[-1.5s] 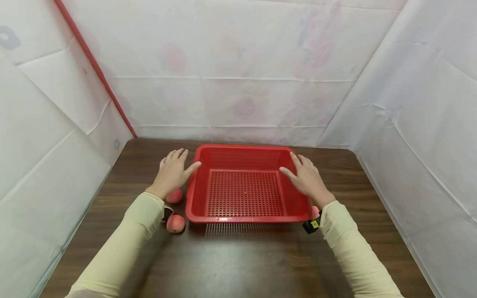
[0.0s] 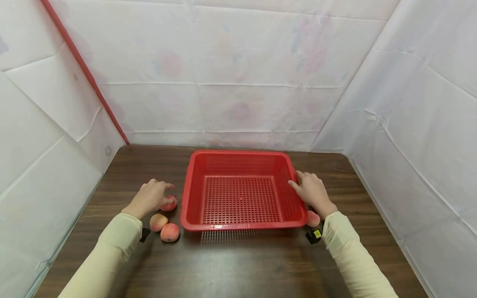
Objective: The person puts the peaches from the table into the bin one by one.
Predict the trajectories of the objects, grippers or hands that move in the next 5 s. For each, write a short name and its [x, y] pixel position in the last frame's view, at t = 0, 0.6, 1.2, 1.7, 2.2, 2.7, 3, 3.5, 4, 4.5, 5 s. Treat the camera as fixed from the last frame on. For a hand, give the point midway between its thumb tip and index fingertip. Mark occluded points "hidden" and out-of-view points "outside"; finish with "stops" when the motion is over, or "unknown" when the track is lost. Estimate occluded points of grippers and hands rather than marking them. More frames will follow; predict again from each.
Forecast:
pink peach: [168, 203] [169, 203] [169, 204] [170, 201] [170, 198] [168, 190] [168, 183] [171, 178] [176, 172] [180, 167] [186, 164]
left hand: [166, 194] [164, 201] [162, 204] [163, 200] [163, 197] [159, 189] [159, 182] [163, 177] [169, 172] [172, 167] [179, 163]

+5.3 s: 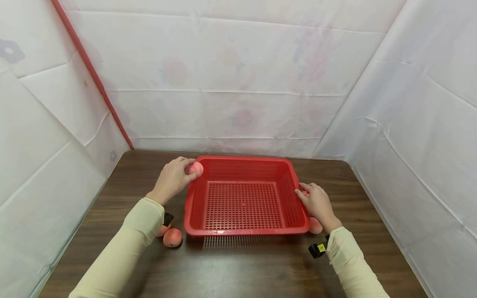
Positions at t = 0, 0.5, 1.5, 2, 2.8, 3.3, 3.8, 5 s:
pink peach: [196, 169] [203, 166] [216, 163] [220, 168] [222, 175] [217, 181] stops
left hand: [189, 167] [198, 164] [212, 162] [215, 165] [212, 174] [209, 179] stops

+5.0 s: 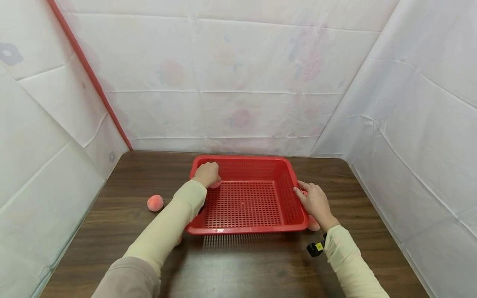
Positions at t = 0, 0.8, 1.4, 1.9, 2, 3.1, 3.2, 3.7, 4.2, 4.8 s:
left hand: [211, 179] [212, 173] [206, 167] [199, 167] [195, 167] [169, 179] [167, 180] [157, 191] [152, 198] [152, 202]

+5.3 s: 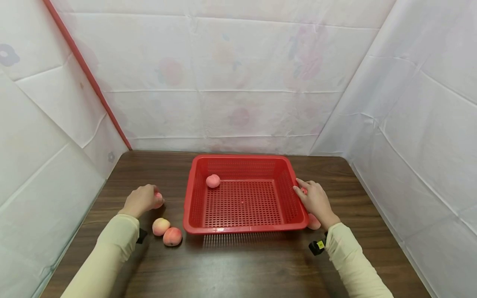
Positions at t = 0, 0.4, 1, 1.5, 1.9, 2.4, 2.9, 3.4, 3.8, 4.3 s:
pink peach: [157, 200] [160, 195] [166, 185] [172, 176] [179, 171] [189, 166] [199, 166] [209, 167] [219, 171] [222, 177]
left hand: [150, 197] [155, 192] [161, 182] [167, 173] [173, 167] [183, 162] [195, 162] [205, 164] [215, 168] [220, 175]

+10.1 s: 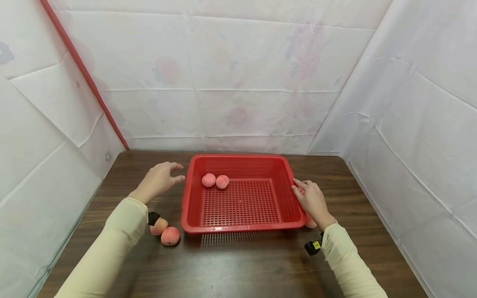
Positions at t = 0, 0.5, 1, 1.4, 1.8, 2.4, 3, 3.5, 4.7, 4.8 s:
yellow-pink peach: [159, 226] [159, 226] [159, 226] [159, 226] [159, 226] [158, 225] [159, 213] [162, 200] [176, 177] [177, 176]
left hand: [176, 174] [171, 184] [164, 197] [161, 206] [159, 217] [155, 225] [155, 211] [159, 198] [171, 174] [172, 173]

